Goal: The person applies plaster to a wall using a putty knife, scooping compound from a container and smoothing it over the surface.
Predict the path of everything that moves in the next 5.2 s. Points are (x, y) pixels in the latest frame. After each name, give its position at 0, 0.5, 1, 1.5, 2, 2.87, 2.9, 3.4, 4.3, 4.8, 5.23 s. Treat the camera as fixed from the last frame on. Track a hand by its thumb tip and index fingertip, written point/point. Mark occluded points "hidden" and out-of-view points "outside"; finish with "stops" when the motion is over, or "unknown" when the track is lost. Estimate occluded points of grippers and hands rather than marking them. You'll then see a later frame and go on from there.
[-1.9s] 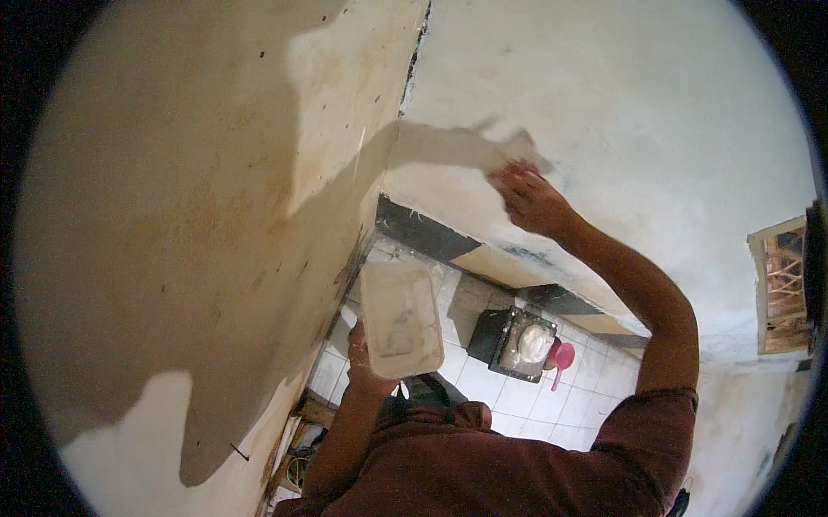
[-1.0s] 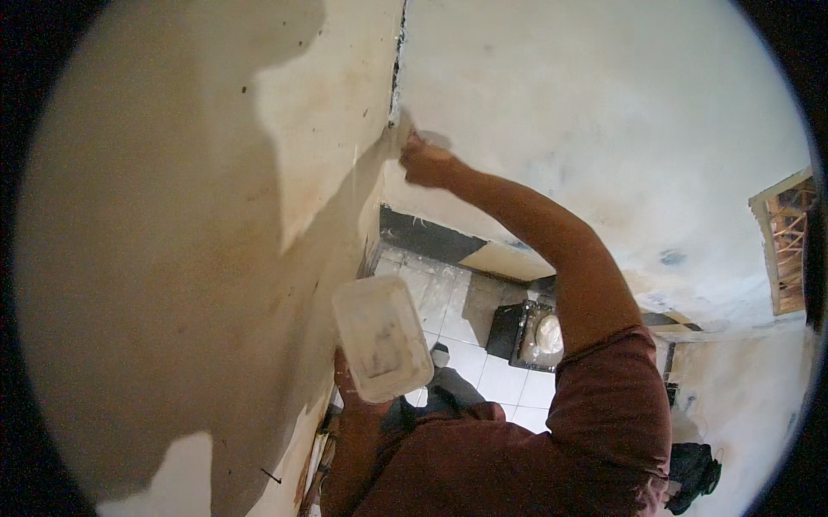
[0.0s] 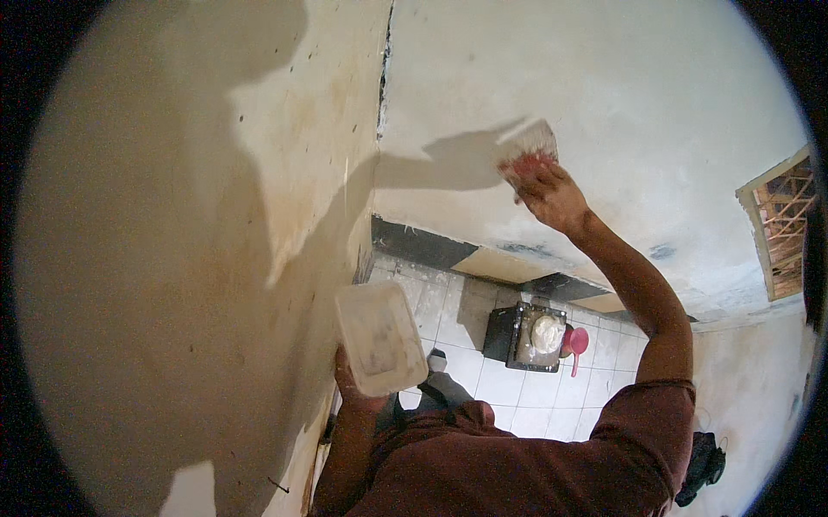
translucent rectangular plastic container: (382, 339) (377, 344) (390, 338) (381, 355) (389, 343) (409, 335) (409, 333) (396, 332) (389, 321) (379, 331) (473, 292)
red plastic putty knife: (528, 150) (446, 187) (423, 195) (401, 204) (512, 189) (581, 19) (572, 33) (469, 178) outside (429, 203) (576, 243)
left hand: (345, 340)/(375, 324) (334, 347)/(363, 328) (346, 343)/(377, 321) (342, 357)/(369, 344) (347, 345)/(376, 324) (369, 340)/(396, 317) (368, 340)/(394, 318) (351, 335)/(378, 315) (341, 327)/(373, 305) (335, 335)/(362, 311) (445, 300)/(458, 277)
right hand: (523, 197)/(504, 173) (435, 205)/(426, 186) outside (395, 232)/(388, 208) (513, 223)/(501, 200) (603, 55)/(595, 23) (621, 22)/outside (460, 204)/(455, 176) outside (410, 216)/(413, 204) (578, 266)/(580, 257)

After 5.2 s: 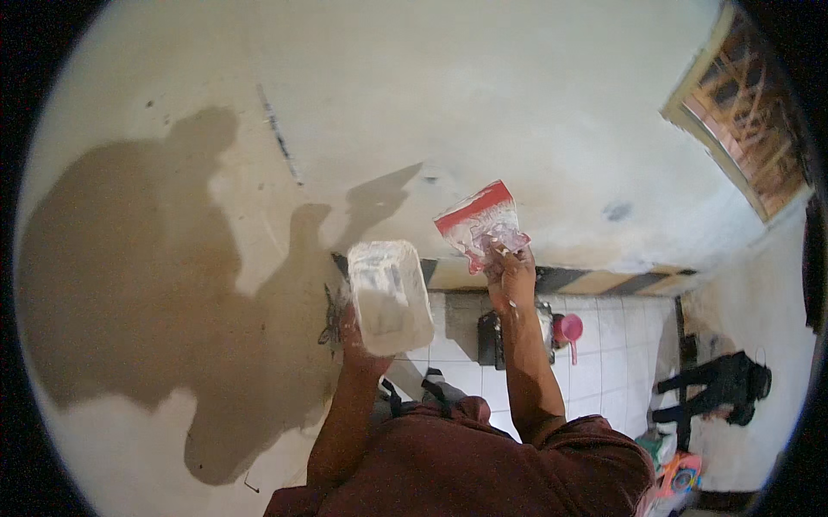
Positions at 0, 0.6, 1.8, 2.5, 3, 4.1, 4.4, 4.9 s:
translucent rectangular plastic container: (391, 297) (493, 271) (499, 263) (505, 266) (484, 258) (490, 264) (481, 263) (491, 274)
red plastic putty knife: (481, 226) (532, 290) (517, 276) (516, 275) (512, 268) (511, 261) (510, 277) (501, 275)
left hand: (362, 309)/(377, 287) (458, 257)/(486, 255) (469, 259)/(492, 248) (485, 268)/(497, 255) (451, 255)/(477, 243) (453, 259)/(482, 249) (446, 262)/(470, 246) (463, 262)/(487, 260)
right hand: (490, 248)/(491, 239) (544, 295)/(540, 293) (534, 274)/(526, 275) (531, 280)/(521, 282) (527, 278)/(520, 279) (525, 272)/(515, 273) (525, 277)/(520, 280) (510, 271)/(503, 276)

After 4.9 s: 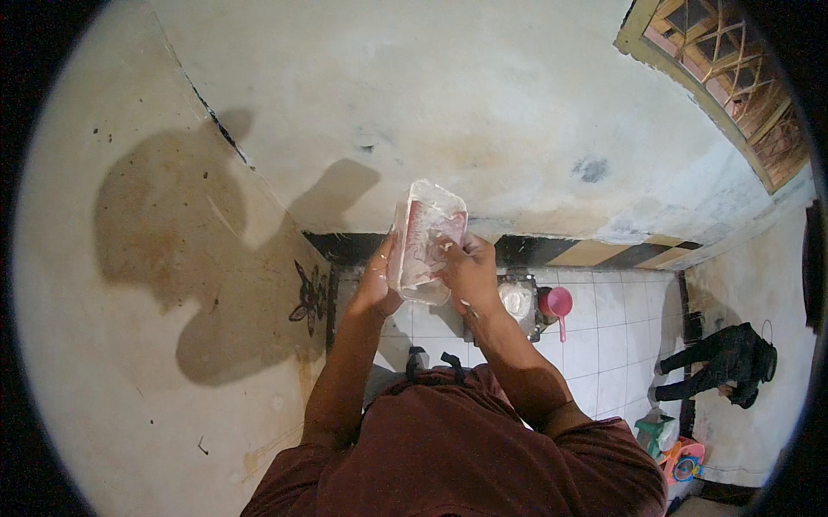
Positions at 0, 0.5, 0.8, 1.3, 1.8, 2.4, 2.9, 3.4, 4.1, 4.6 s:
translucent rectangular plastic container: (426, 243) (416, 241) (413, 240) (386, 232) (343, 332) (370, 408) (367, 390) (367, 372) stops
red plastic putty knife: (432, 243) (429, 231) (433, 230) (441, 226) (412, 236) (410, 212) (461, 171) (443, 113) (422, 100) (480, 138)
left hand: (391, 230)/(423, 229) (381, 226)/(414, 224) (378, 226)/(410, 223) (344, 235)/(379, 216) (305, 353)/(328, 310) (326, 428)/(340, 395) (329, 397)/(347, 371) (330, 377)/(353, 356) (316, 392)/(341, 357) (318, 384)/(347, 354)
right hand: (442, 237)/(435, 244) (454, 228)/(449, 232) (455, 226)/(451, 225) (467, 229)/(459, 221) (433, 255)/(422, 246) (417, 231)/(417, 226) (470, 188)/(470, 183) (473, 106)/(467, 110) (442, 79)/(437, 86) (465, 132)/(461, 140)

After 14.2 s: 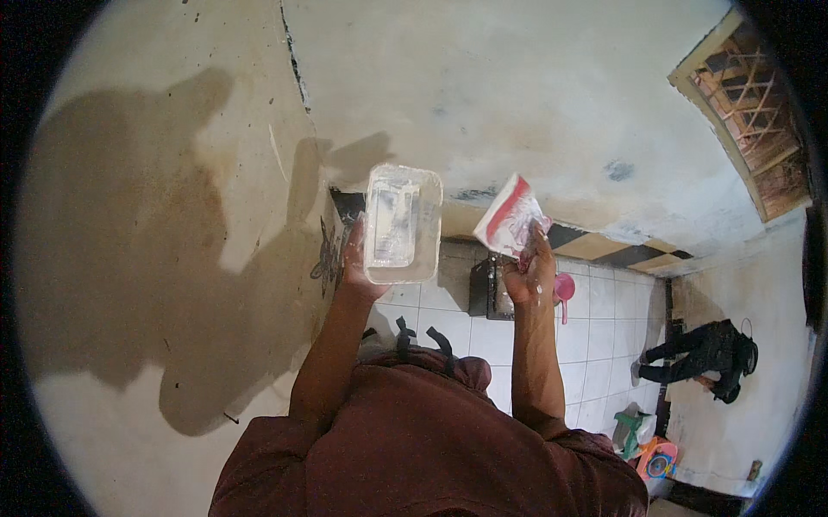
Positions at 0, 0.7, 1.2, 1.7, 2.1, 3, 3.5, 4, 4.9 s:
translucent rectangular plastic container: (402, 225) (423, 222) (421, 217) (395, 233) (367, 233) (353, 248) (343, 254) (344, 262) (341, 269)
red plastic putty knife: (512, 220) (447, 226) (436, 226) (456, 197) (508, 86) (533, 92) (433, 96) (454, 127) (452, 84)
left hand: (357, 220)/(392, 204) (394, 205)/(418, 208) (396, 201)/(416, 209) (374, 207)/(395, 210) (331, 226)/(358, 219) (309, 239)/(344, 232) (300, 245)/(331, 235) (300, 252)/(332, 244) (296, 264)/(329, 254)
right hand: (532, 230)/(525, 218) (461, 227)/(451, 236) (448, 223)/(438, 218) (474, 205)/(467, 197) (493, 106)/(497, 105) (511, 101)/(513, 108) (415, 117)/(414, 112) (448, 145)/(442, 140) (431, 111)/(430, 103)

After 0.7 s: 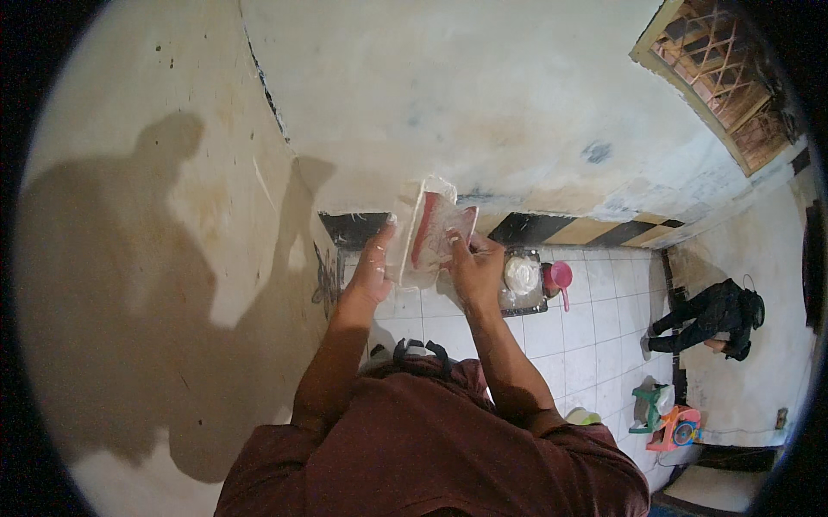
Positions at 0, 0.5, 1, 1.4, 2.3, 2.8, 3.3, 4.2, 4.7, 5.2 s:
translucent rectangular plastic container: (418, 233) (415, 228) (392, 247) (364, 251) (353, 266) (345, 273) (347, 281) (344, 289) stops
red plastic putty knife: (441, 233) (431, 235) (446, 204) (481, 90) (505, 92) (410, 109) (434, 136) (427, 94) (486, 88) (399, 129)
left hand: (388, 220)/(411, 220) (389, 215)/(409, 221) (368, 225)/(388, 225) (329, 248)/(354, 238) (310, 264)/(342, 253) (302, 270)/(331, 256) (302, 277)/(332, 265) (300, 289)/(331, 276) (299, 292)/(331, 278) (294, 293)/(323, 277)
right hand: (454, 233)/(446, 242) (441, 230)/(432, 226) (464, 209)/(456, 202) (469, 112)/(473, 110) (485, 104)/(488, 110) (396, 131)/(394, 128) (430, 154)/(424, 150) (410, 124)/(408, 116) (462, 98)/(470, 94) (387, 157)/(382, 148)

